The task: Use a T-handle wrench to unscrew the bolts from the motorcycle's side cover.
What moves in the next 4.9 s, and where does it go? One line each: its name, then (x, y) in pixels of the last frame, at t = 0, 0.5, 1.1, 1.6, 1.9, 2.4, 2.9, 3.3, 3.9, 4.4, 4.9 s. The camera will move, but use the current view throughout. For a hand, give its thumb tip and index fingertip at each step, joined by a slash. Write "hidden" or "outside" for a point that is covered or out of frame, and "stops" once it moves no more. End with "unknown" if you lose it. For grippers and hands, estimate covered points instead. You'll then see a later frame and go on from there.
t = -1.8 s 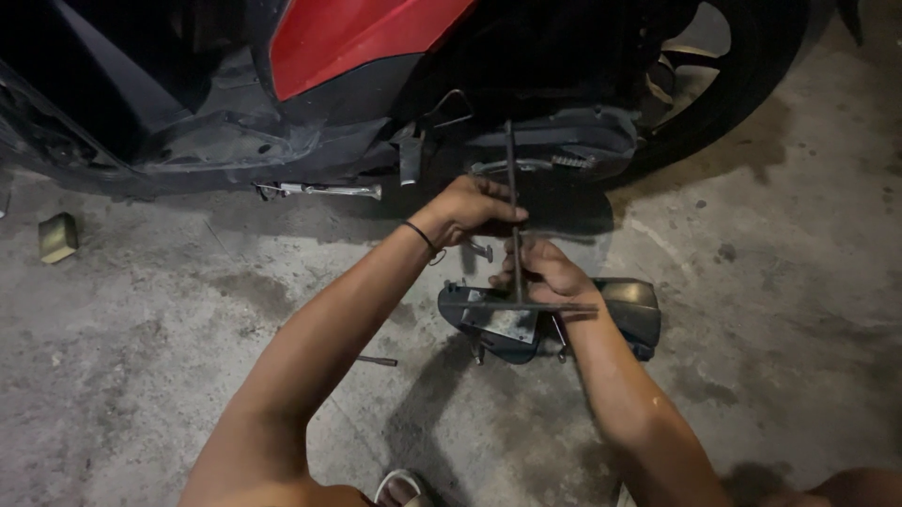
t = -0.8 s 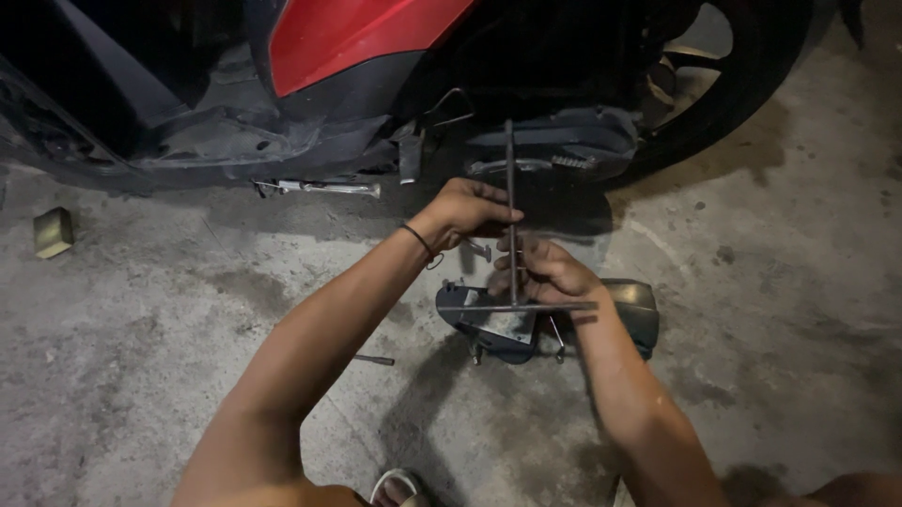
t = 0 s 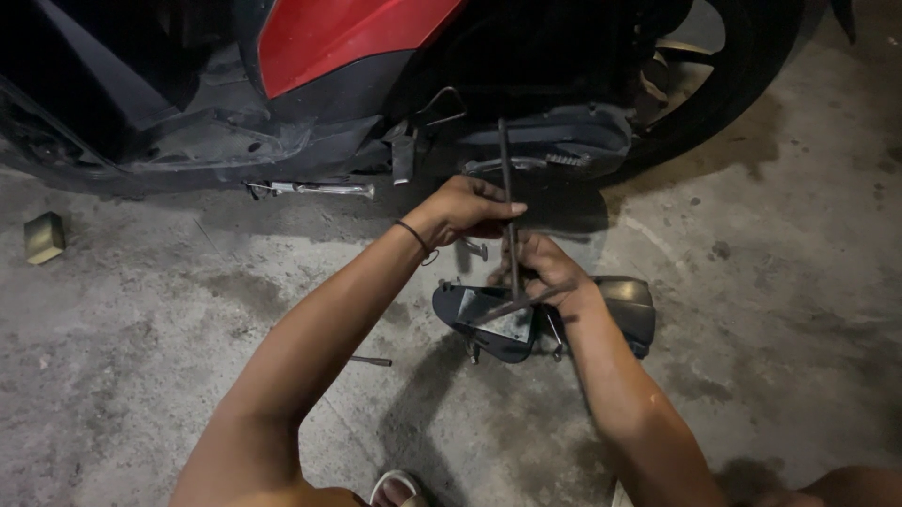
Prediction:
dark metal T-handle wrench: (512, 225) (508, 225) (511, 227) (507, 229) (511, 231) (511, 241) stops
left hand: (528, 209)/(510, 200) (519, 210)/(503, 195) (520, 210)/(514, 196) (521, 209)/(506, 199) (523, 200)/(510, 198) (523, 204)/(514, 204) (520, 196)/(510, 191) (519, 201)/(513, 191) (526, 204)/(513, 189) (529, 208)/(512, 189) (525, 198)/(513, 182)

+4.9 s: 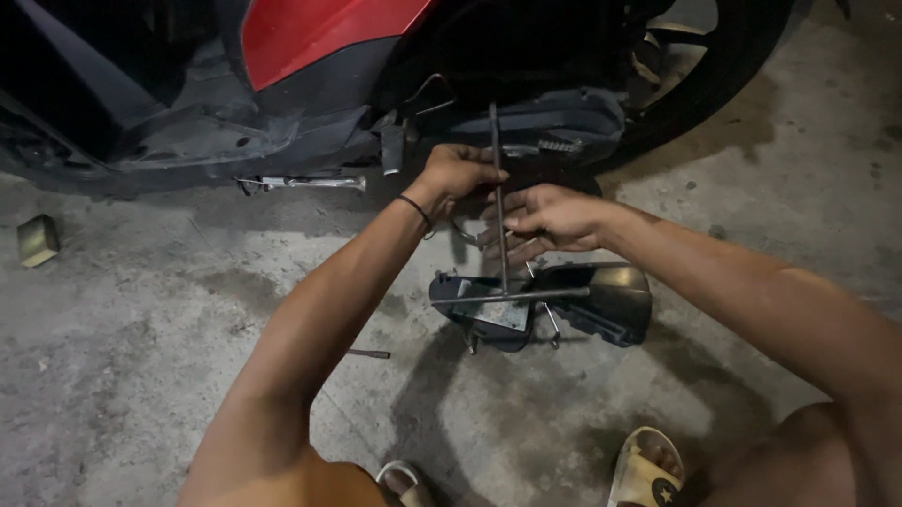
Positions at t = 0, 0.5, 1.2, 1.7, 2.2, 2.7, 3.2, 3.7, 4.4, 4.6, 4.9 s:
left hand: (508, 172)/(496, 157) (516, 175)/(497, 156) (508, 173)/(499, 155) (522, 188)/(506, 169) (514, 182)/(500, 153) (512, 182)/(503, 158) (526, 178)/(506, 168) (521, 174)/(502, 155) (514, 166)/(503, 151) (511, 169)/(502, 156) (524, 179)/(506, 178)

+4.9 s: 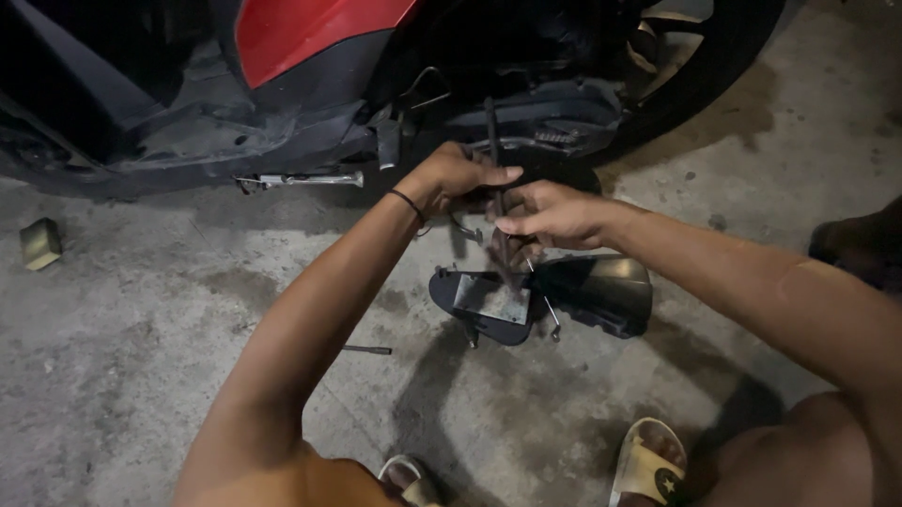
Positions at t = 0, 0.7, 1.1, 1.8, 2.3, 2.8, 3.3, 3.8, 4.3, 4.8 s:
right hand: (499, 227)/(488, 219) (504, 237)/(483, 224) (500, 235)/(481, 228) (493, 226)/(493, 220) (502, 226)/(492, 227) (507, 230)/(494, 233) (500, 227)/(495, 231) (506, 235)/(488, 235) (506, 234)/(495, 236) (499, 230)/(498, 238)

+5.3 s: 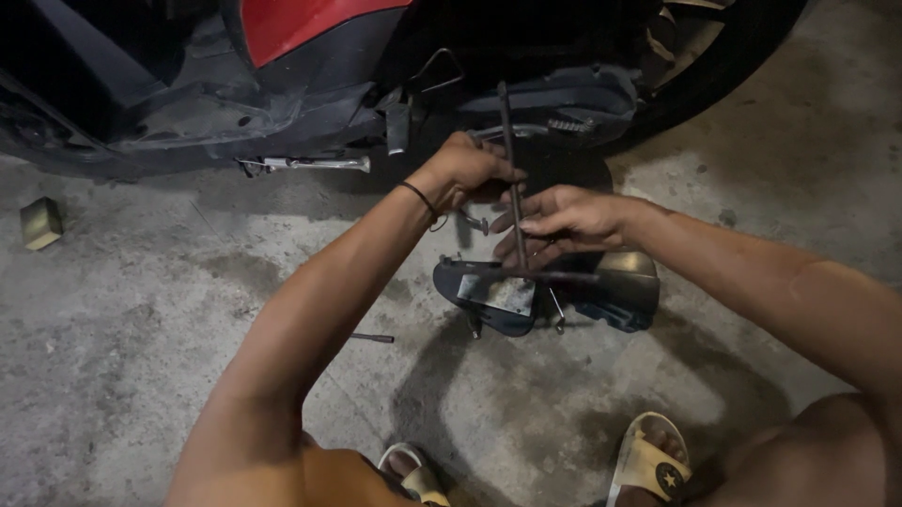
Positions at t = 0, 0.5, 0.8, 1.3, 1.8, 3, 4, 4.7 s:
right hand: (521, 229)/(498, 229) (511, 226)/(503, 229) (510, 224)/(506, 231) (514, 233)/(495, 230) (511, 225)/(500, 226) (510, 235)/(501, 234) (509, 229)/(498, 233) (503, 227)/(498, 233)

